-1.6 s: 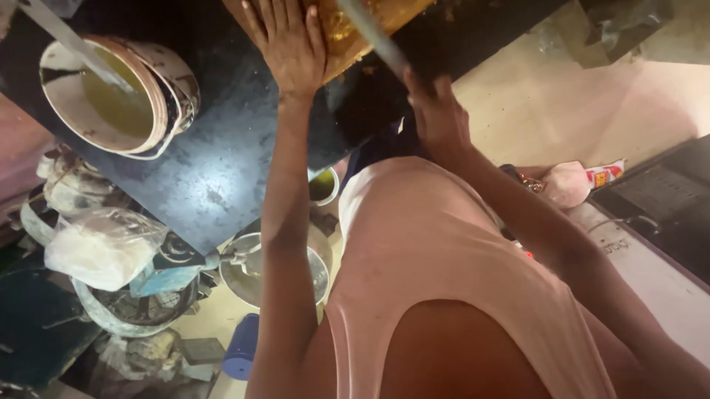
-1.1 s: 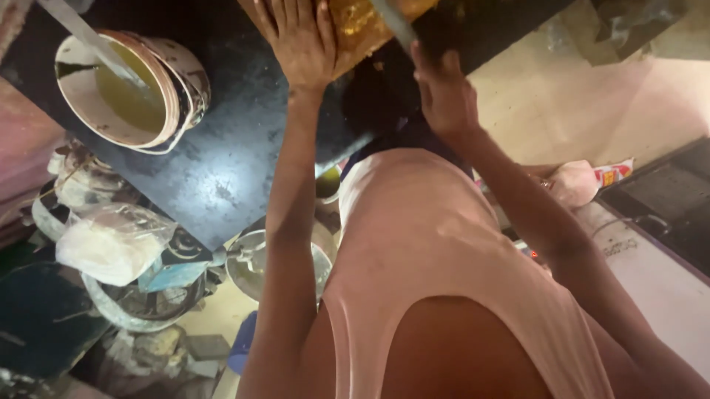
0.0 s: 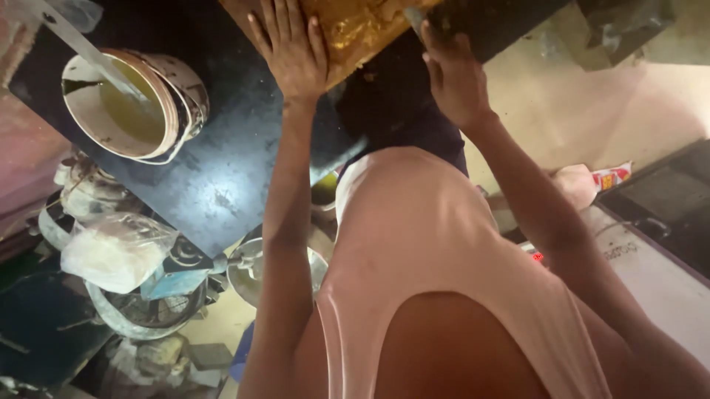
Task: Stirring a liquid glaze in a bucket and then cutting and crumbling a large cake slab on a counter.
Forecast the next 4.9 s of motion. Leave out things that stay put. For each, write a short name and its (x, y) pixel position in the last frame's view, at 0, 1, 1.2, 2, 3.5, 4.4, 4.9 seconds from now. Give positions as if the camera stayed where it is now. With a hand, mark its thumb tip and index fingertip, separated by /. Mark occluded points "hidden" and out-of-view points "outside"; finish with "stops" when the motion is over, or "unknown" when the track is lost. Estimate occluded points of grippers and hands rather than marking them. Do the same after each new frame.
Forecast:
long knife with wooden handle: (415, 19) outside outside outside outside (314, 45) (290, 54)
large square cake slab: (338, 20) (309, 6) outside outside (275, 9) (264, 31) (264, 31)
left hand: (313, 22)/outside (392, 10)/outside outside outside (249, 22)/(212, 2) (253, 50)/(239, 32) (250, 37)/(226, 21)
right hand: (432, 63)/(429, 31) (477, 17)/outside (473, 25)/outside (426, 3)/outside (399, 9)/outside (332, 68)/(325, 36) (320, 93)/(310, 61)

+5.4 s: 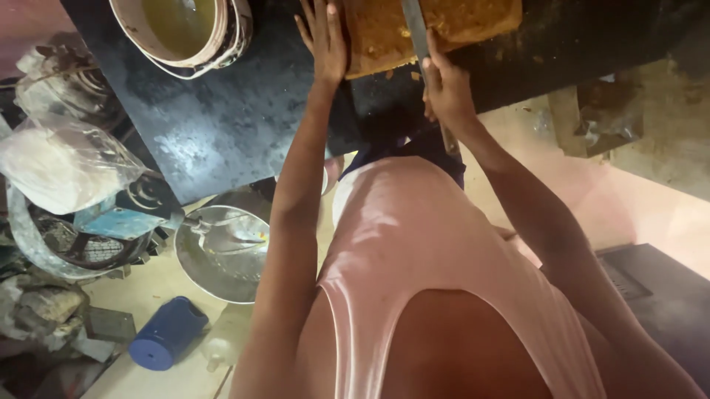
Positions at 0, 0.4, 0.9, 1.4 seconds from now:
long knife with wooden handle: (417, 33) (386, 45) (368, 50) (539, 22)
large square cake slab: (427, 17) (427, 17) (427, 17) outside
left hand: (334, 17)/outside (334, 10)/outside (324, 11)/outside outside
right hand: (424, 69)/(426, 40) (400, 79)/(400, 47) (392, 81)/(387, 50) (532, 63)/(542, 29)

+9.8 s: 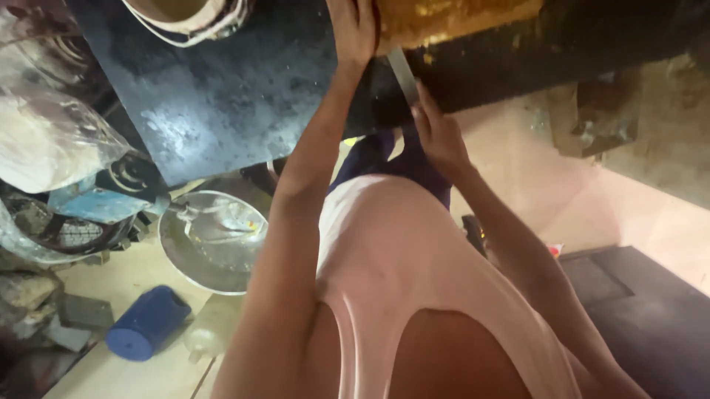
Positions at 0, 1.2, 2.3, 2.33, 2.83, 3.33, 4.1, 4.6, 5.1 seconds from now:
long knife with wooden handle: (399, 64) (361, 71) outside stops
large square cake slab: (444, 11) (444, 11) outside outside (406, 23) (373, 100) (291, 114) (273, 128) (273, 128)
left hand: outside (301, 12)/outside outside outside (346, 25)/(327, 11) (322, 124)/(290, 119) (222, 129)/(205, 126) (386, 66)/(368, 35) outside
right hand: (416, 113)/(421, 82) (392, 126)/(386, 101) outside outside outside (435, 65)/(431, 40) (352, 114)/(373, 74) (515, 38)/outside outside

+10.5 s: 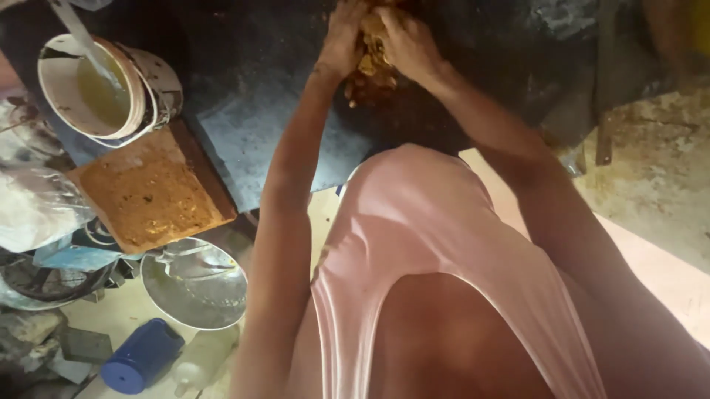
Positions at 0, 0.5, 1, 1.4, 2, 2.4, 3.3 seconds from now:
pile of cake trimmings: (374, 55) (353, 38) (374, 19) (377, 20) outside (395, 25) (369, 51)
left hand: (354, 28)/outside (363, 58)/(348, 21) (366, 14)/outside (365, 7)/outside outside outside outside
right hand: (387, 29)/(379, 10) (361, 25)/outside unknown

